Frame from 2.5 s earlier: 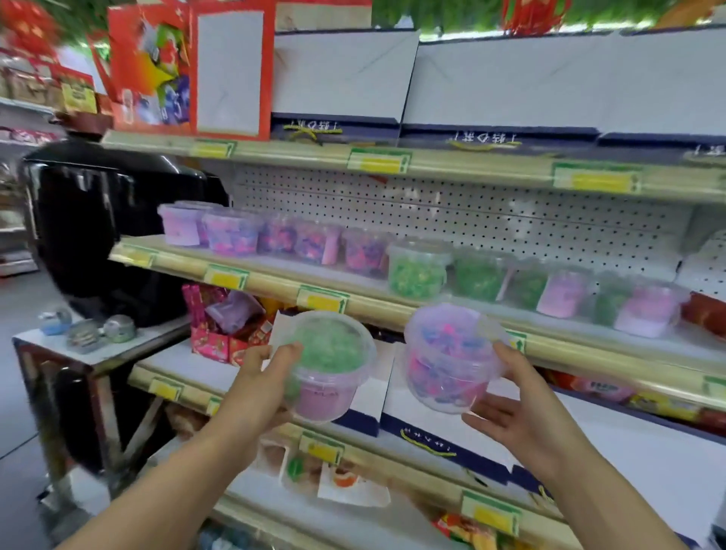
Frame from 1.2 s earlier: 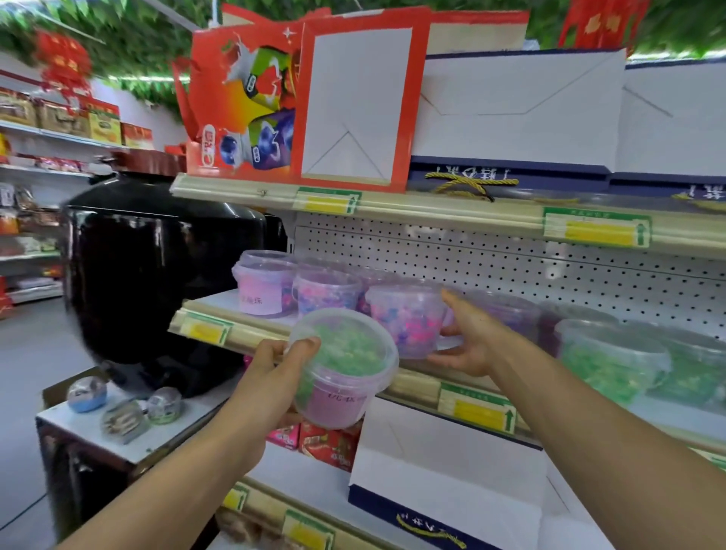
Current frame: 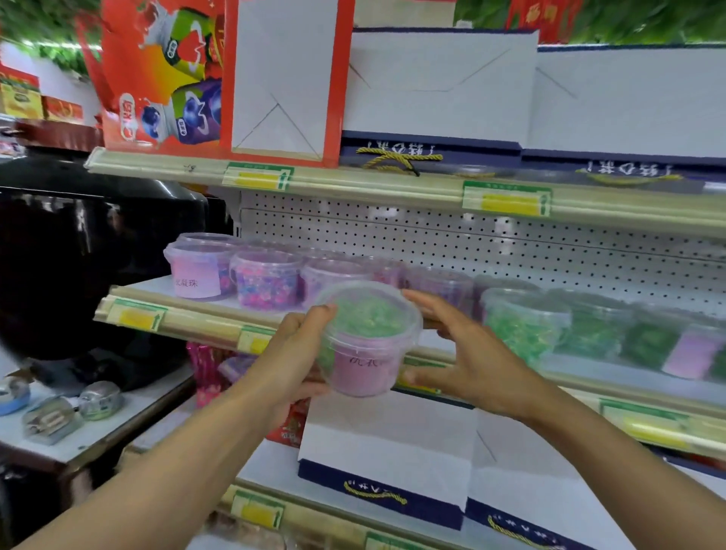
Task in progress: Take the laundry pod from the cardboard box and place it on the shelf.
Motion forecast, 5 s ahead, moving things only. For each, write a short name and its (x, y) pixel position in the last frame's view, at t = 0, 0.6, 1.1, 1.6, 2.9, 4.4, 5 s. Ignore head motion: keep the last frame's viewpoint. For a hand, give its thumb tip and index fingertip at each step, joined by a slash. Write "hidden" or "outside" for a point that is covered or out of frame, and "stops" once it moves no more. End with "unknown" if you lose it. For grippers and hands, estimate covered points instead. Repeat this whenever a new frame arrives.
tub of green laundry pods: (368, 338) (651, 365) (616, 341) stops
left hand: (333, 304)/(330, 314) (578, 364)/(543, 313) (539, 357)/(540, 295) (550, 377)/(546, 309) outside outside outside
right hand: (394, 378)/(394, 293) (682, 363)/(696, 338) (629, 334)/(658, 319) (662, 384)/(681, 321) outside outside outside

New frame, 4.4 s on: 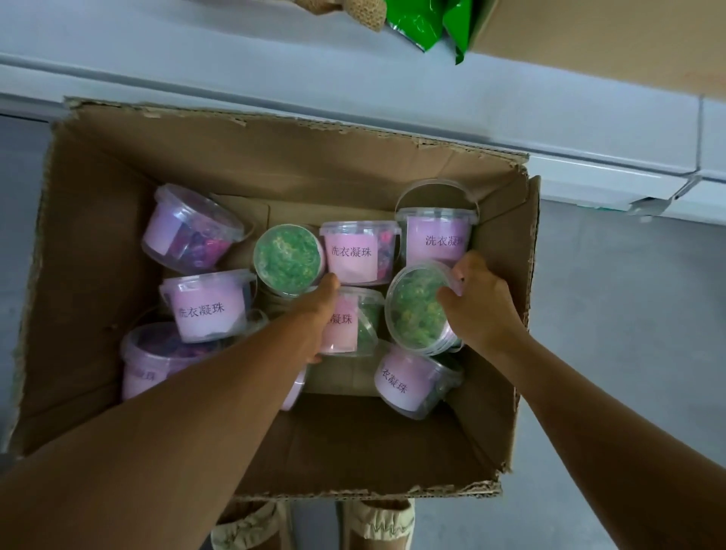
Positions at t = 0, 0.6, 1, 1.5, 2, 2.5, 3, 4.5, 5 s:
tub of green laundry pods: (347, 322) (305, 314) (291, 317) (76, 168) hidden hidden hidden hidden hidden
tub of green laundry pods: (424, 307) (390, 304) (387, 318) (608, 107) hidden hidden hidden hidden hidden
left hand: (335, 277)/(336, 305) (296, 305)/(272, 285) (280, 306)/(257, 297) outside unknown
right hand: (443, 283)/(454, 260) (415, 300)/(426, 311) (399, 316)/(417, 301) unknown

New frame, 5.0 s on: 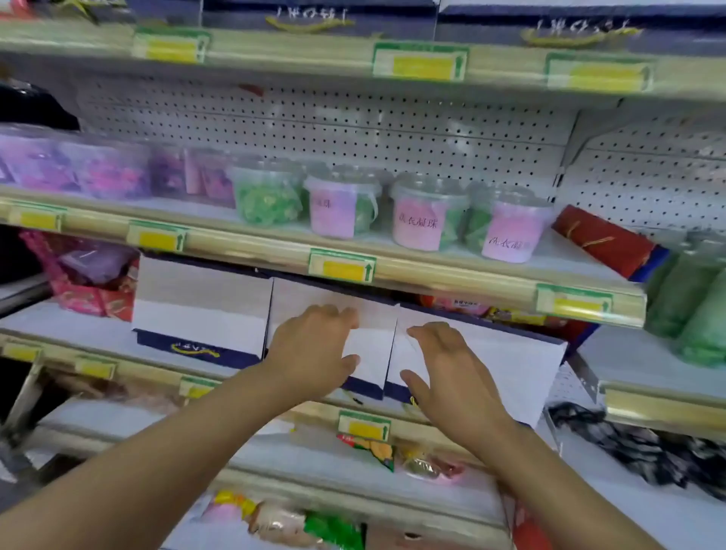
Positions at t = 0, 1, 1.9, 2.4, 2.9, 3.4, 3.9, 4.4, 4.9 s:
tub of green laundry pods: outside outside outside outside outside outside outside outside (204, 453)
tub of green laundry pods: outside outside outside outside outside outside outside outside (341, 455)
left hand: (361, 343)/(359, 311) outside outside outside outside outside outside outside (163, 446)/(169, 448)
right hand: (403, 364)/(407, 324) outside outside outside outside outside outside outside (365, 471)/(366, 463)

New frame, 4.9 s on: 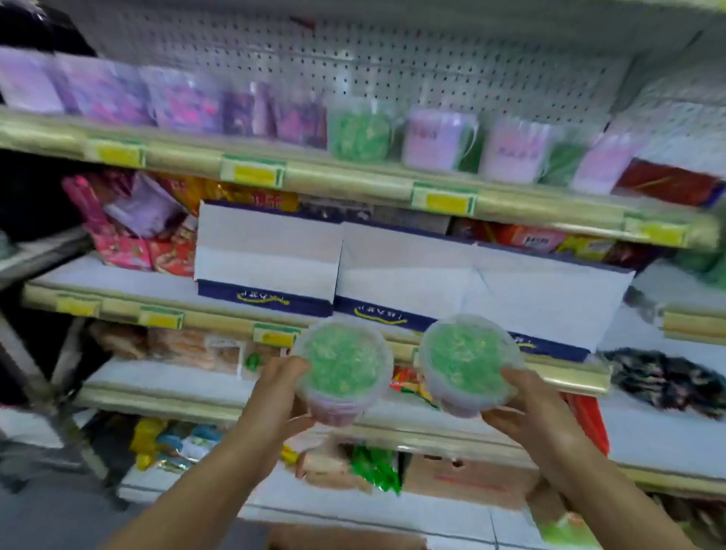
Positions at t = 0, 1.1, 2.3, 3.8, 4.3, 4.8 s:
tub of green laundry pods: (341, 369) (557, 94) (562, 86) hidden hidden hidden
tub of green laundry pods: (467, 364) (671, 90) (623, 101) hidden hidden hidden
left hand: (307, 362)/(310, 365) (554, 57)/(533, 89) (532, 141)/(555, 80) (317, 548)/(314, 541) outside outside
right hand: (497, 374)/(488, 371) (724, 62)/(698, 88) (595, 181)/(635, 123) (418, 547)/(414, 512) outside outside

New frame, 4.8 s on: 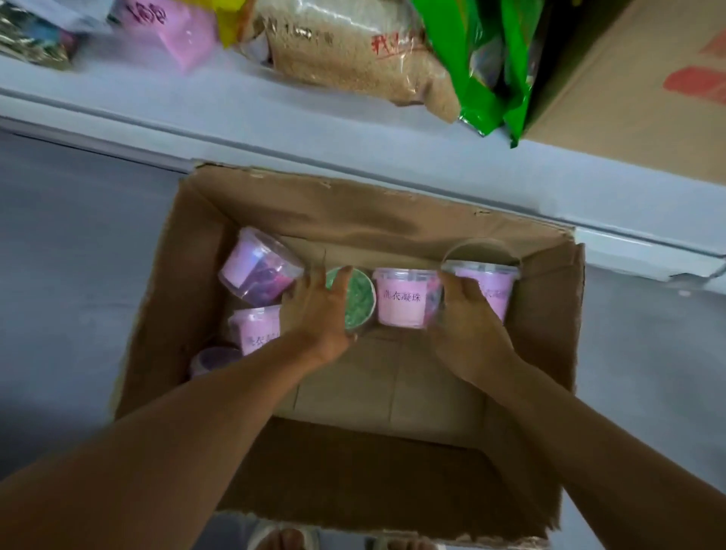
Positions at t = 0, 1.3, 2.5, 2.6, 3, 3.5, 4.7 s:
tub of green laundry pods: (351, 298) (360, 339) (280, 312) (276, 319) (167, 271) hidden hidden
tub of pink and blue laundry pods: (406, 297) (406, 297) (385, 319) (391, 318) (446, 245) hidden hidden
left hand: (354, 333)/(347, 260) (358, 292)/(340, 305) (270, 307)/(247, 310) (261, 312)/(246, 312) (97, 240)/(152, 267) unknown
right hand: (424, 320)/(437, 270) (412, 338)/(401, 326) (392, 300)/(397, 311) (403, 303)/(404, 309) (479, 247)/(471, 214) unknown

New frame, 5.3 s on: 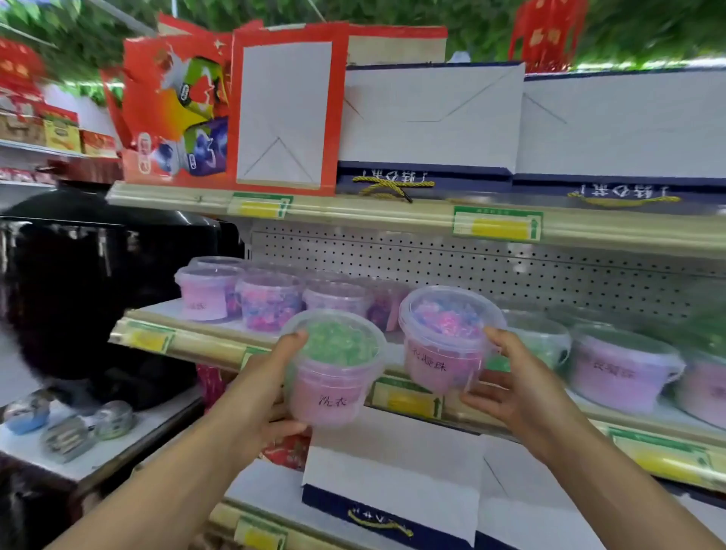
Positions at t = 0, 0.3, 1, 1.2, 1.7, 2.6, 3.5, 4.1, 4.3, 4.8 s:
tub of green laundry pods: (332, 366) (351, 343) (324, 352) (322, 349) (427, 336) (637, 312) (657, 319) hidden hidden hidden
tub of pink and blue laundry pods: (449, 338) (468, 335) (412, 331) (409, 329) (390, 317) (390, 317) (390, 317) hidden hidden hidden
left hand: (303, 331)/(301, 344) (327, 309)/(324, 318) (299, 317)/(300, 329) (300, 312)/(300, 323) (403, 298)/(406, 313) (605, 350)/(588, 287) outside outside outside outside
right hand: (479, 331)/(474, 335) (491, 322)/(485, 330) (404, 336)/(424, 304) (411, 330)/(429, 307) (444, 386)/(460, 300) (664, 351)/(701, 278) outside outside outside outside

